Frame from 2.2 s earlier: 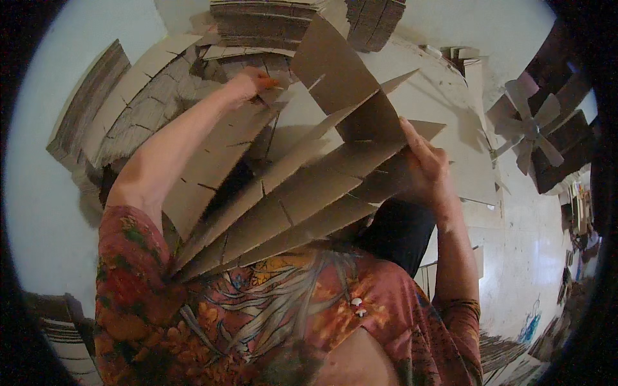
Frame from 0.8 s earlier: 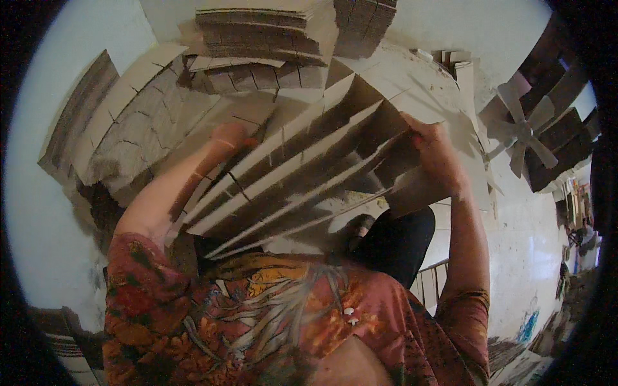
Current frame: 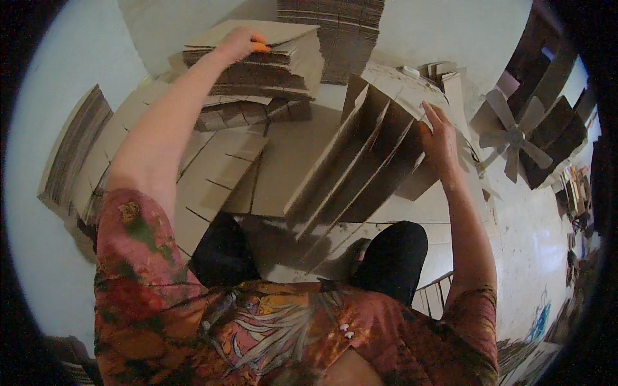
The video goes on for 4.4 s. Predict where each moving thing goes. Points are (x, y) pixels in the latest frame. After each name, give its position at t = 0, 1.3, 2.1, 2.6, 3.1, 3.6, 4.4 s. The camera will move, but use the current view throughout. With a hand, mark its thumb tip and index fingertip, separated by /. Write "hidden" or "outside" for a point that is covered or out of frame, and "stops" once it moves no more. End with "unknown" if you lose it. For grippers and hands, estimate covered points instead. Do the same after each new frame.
cardboard divider grid: (359, 159) (356, 185) (340, 194) (349, 208) (361, 216) (363, 208) (364, 204)
long slotted cardboard strip: (326, 154) (328, 153) (293, 155) (315, 168) (315, 168) hidden hidden
wide slotted cardboard sheet: (256, 35) (459, 128) (401, 138) (401, 135) (416, 155) (424, 164) (424, 165)
left hand: (268, 50)/(267, 44) (305, 164)/(303, 152) (262, 146)/(266, 132) (373, 184)/(373, 159) (368, 183)/(363, 177) (365, 166)/(354, 155) (364, 152)/(357, 142)
right hand: (424, 124)/(424, 103) (496, 172)/(497, 160) (446, 181)/(446, 171) (435, 184)/(436, 174) (447, 204)/(450, 191) (459, 215)/(472, 187) (461, 216)/(465, 186)

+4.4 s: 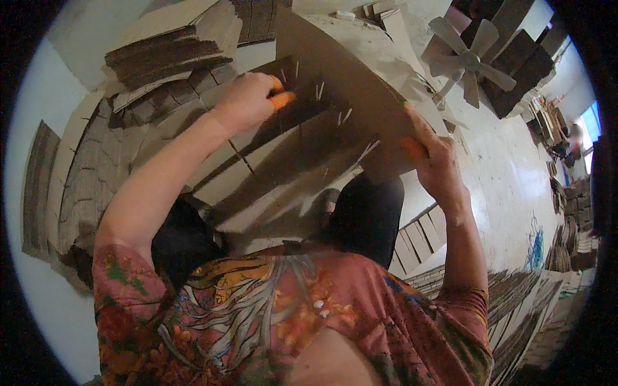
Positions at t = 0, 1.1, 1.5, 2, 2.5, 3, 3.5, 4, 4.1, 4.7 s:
cardboard divider grid: (295, 150) (275, 112) (268, 111) (294, 116) (238, 139) (238, 139) (238, 139) (238, 139) (247, 132) (245, 128)
long slotted cardboard strip: hidden (194, 114) (206, 93) (243, 89) (190, 117) (190, 117) (190, 117) (190, 117) (158, 128) (143, 127)
wide slotted cardboard sheet: (348, 92) (305, 76) (298, 78) (327, 79) hidden hidden hidden hidden hidden hidden
wide slotted cardboard sheet: (164, 21) (164, 21) (174, 15) (186, 4) (318, 111) (368, 57) (289, 66) (282, 82) (288, 80) (288, 78)
left hand: (283, 95)/(275, 88) (232, 52)/(227, 48) (199, 27)/(188, 21) (164, 9)/outside (269, 211)/(280, 187) (161, 195)/(156, 180) (203, 207)/(202, 198) (210, 208)/(210, 200) (210, 208)/(210, 200) (214, 211)/(213, 203)
right hand: (408, 141)/(404, 105) (373, 116)/(357, 86) (348, 114)/(340, 88) (354, 128)/(369, 99) (357, 148)/(340, 138) (447, 123)/(451, 105) (382, 113)/(379, 107) (351, 121)/(349, 120) (356, 123)/(353, 120) (368, 112)/(367, 77)

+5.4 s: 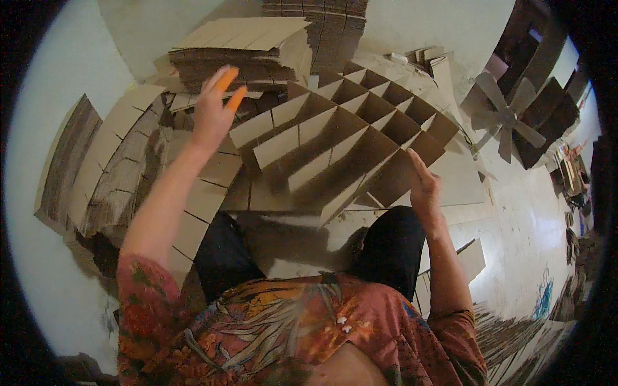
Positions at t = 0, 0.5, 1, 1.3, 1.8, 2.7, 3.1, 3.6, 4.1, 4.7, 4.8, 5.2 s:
cardboard divider grid: (343, 135) (303, 170) (303, 170) (303, 170) (338, 155) (354, 153) (371, 154) (463, 218) (498, 267) (461, 271) stops
wide slotted cardboard sheet: (372, 104) (372, 102) hidden hidden hidden (381, 116) hidden hidden hidden hidden hidden hidden
wide slotted cardboard sheet: (350, 124) (353, 121) hidden hidden hidden (364, 133) hidden hidden hidden hidden hidden hidden
wide slotted cardboard sheet: (241, 34) (288, 44) (359, 113) (358, 114) (333, 136) (341, 156) (355, 179) hidden hidden hidden hidden hidden
left hand: (243, 88)/(236, 72) (296, 81)/(306, 67) (249, 74)/(238, 54) (243, 79)/(243, 73) (243, 113)/(250, 109) (267, 145)/(267, 148) (317, 166)/(315, 146) (339, 207)/(344, 196) (316, 215)/(320, 210) (288, 192)/(290, 185) (280, 158)/(280, 147) (261, 49)/(260, 34)
right hand: (412, 173)/(410, 151) (409, 143)/(403, 124) (432, 149)/(433, 134) (419, 149)/(419, 137) (388, 168)/(388, 161) (385, 202)/(380, 170) (393, 158)/(405, 144) (473, 231)/(478, 212) (464, 279)/(473, 275) (440, 270)/(443, 274) (438, 267)/(443, 271) (426, 218)/(430, 209)

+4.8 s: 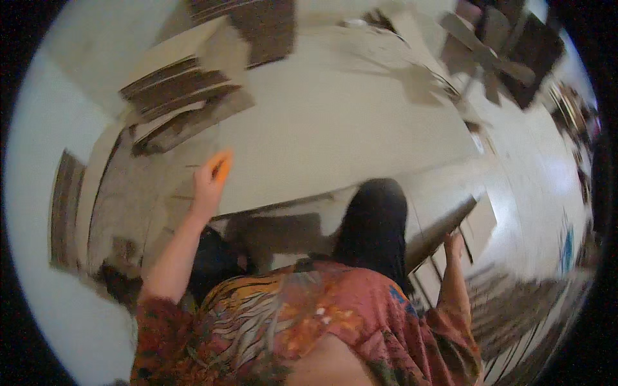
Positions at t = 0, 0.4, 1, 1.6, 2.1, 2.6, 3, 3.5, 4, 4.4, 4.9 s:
cardboard divider grid: (464, 236) (430, 259) stops
wide slotted cardboard sheet: (174, 53) (174, 53) (170, 42) (287, 138) (265, 134) (258, 115) (254, 134) (237, 154) (220, 152) (240, 151) (253, 161)
long slotted cardboard strip: hidden (172, 207) (172, 207) (172, 207) (175, 243) (201, 249) (217, 264) (216, 264) (219, 270) (225, 272) (228, 272)
long slotted cardboard strip: hidden hidden hidden hidden hidden hidden hidden (182, 246) (168, 239) (211, 255) (228, 245)
left hand: (224, 163)/(224, 152) (184, 66)/(179, 52) (170, 50)/(171, 48) (221, 192)/(206, 176) (181, 178)/(180, 181) (216, 164)/(223, 148) (256, 171)/(265, 156) (195, 185)/(188, 186) (171, 156)/(172, 158) (228, 163)/(235, 163) (190, 186)/(186, 185)
right hand: (442, 230)/(449, 233) (403, 184)/(405, 173) (341, 196)/(336, 190) (341, 178)/(338, 176) (329, 186)/(327, 174) (309, 153)/(307, 136) (321, 164)/(322, 162) (295, 156)/(275, 125) (319, 171)/(277, 145) (317, 170)/(280, 142) (319, 172)/(290, 145)

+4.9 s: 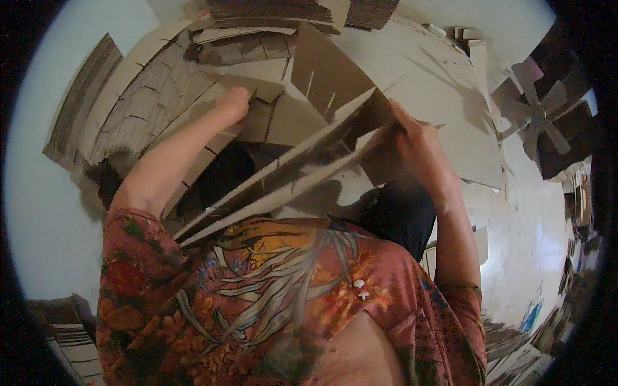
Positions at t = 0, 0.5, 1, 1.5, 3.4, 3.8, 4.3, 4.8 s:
wide slotted cardboard sheet: (350, 101) (345, 76) (364, 83) (375, 82) (375, 93) (371, 72) (375, 91) (384, 82)
long slotted cardboard strip: (295, 193) (316, 180) (316, 191) (321, 193) (325, 188) (329, 199) (327, 195) (336, 184)
long slotted cardboard strip: (285, 169) (281, 155) (297, 166) (298, 162) (310, 166) (313, 164) (314, 162) (320, 151)
long slotted cardboard strip: (208, 154) (215, 155) (251, 159) (235, 120) (291, 145) (292, 133) (287, 147) (299, 129)
long slotted cardboard strip: hidden hidden (201, 168) (201, 168) (212, 149) (228, 125) (249, 113) (248, 124)
left hand: (244, 104)/(238, 102) (278, 65)/(274, 69) (319, 81)/(315, 79) (307, 81)/(307, 81) (258, 89)/(254, 88) (288, 66)/(287, 63) (310, 58)/(304, 62) (317, 47)/(312, 51)
right hand: (407, 138)/(393, 104) (414, 132)/(406, 96) (429, 145)/(418, 108) (435, 149)/(427, 115) (433, 145)/(422, 117) (440, 150)/(430, 122) (436, 151)/(427, 120) (443, 138)/(436, 112)

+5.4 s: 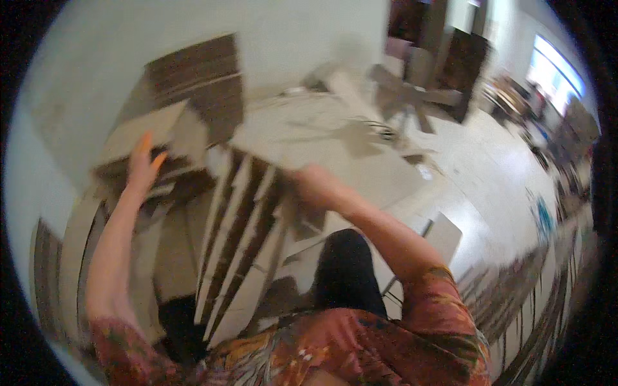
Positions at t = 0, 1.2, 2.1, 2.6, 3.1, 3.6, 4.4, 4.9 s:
wide slotted cardboard sheet: (275, 179) (299, 163) (299, 163) (299, 163) (299, 163) (299, 163) hidden hidden
long slotted cardboard strip: (256, 270) (276, 254) stops
long slotted cardboard strip: (241, 251) (268, 234) stops
long slotted cardboard strip: (227, 236) (249, 218) stops
long slotted cardboard strip: (214, 222) (239, 187) (239, 187) (239, 187) (239, 187) (237, 196) (235, 211) (226, 203)
wide slotted cardboard sheet: (145, 133) (155, 225) (158, 226) (156, 228) (152, 243) (246, 223) (315, 131) (301, 144)
left hand: (163, 152)/(154, 131) (179, 275)/(179, 261) (182, 275)/(182, 261) (179, 275)/(179, 262) (168, 328)/(167, 295) (232, 307)/(234, 295) (213, 257)/(212, 253) (204, 259)/(203, 255)
right hand: (306, 184)/(294, 178) (335, 255)/(335, 244) (336, 254)/(336, 242) (335, 254)/(336, 243) (287, 273)/(285, 259) (305, 263)/(300, 252) (378, 177)/(375, 164) (355, 193)/(351, 181)

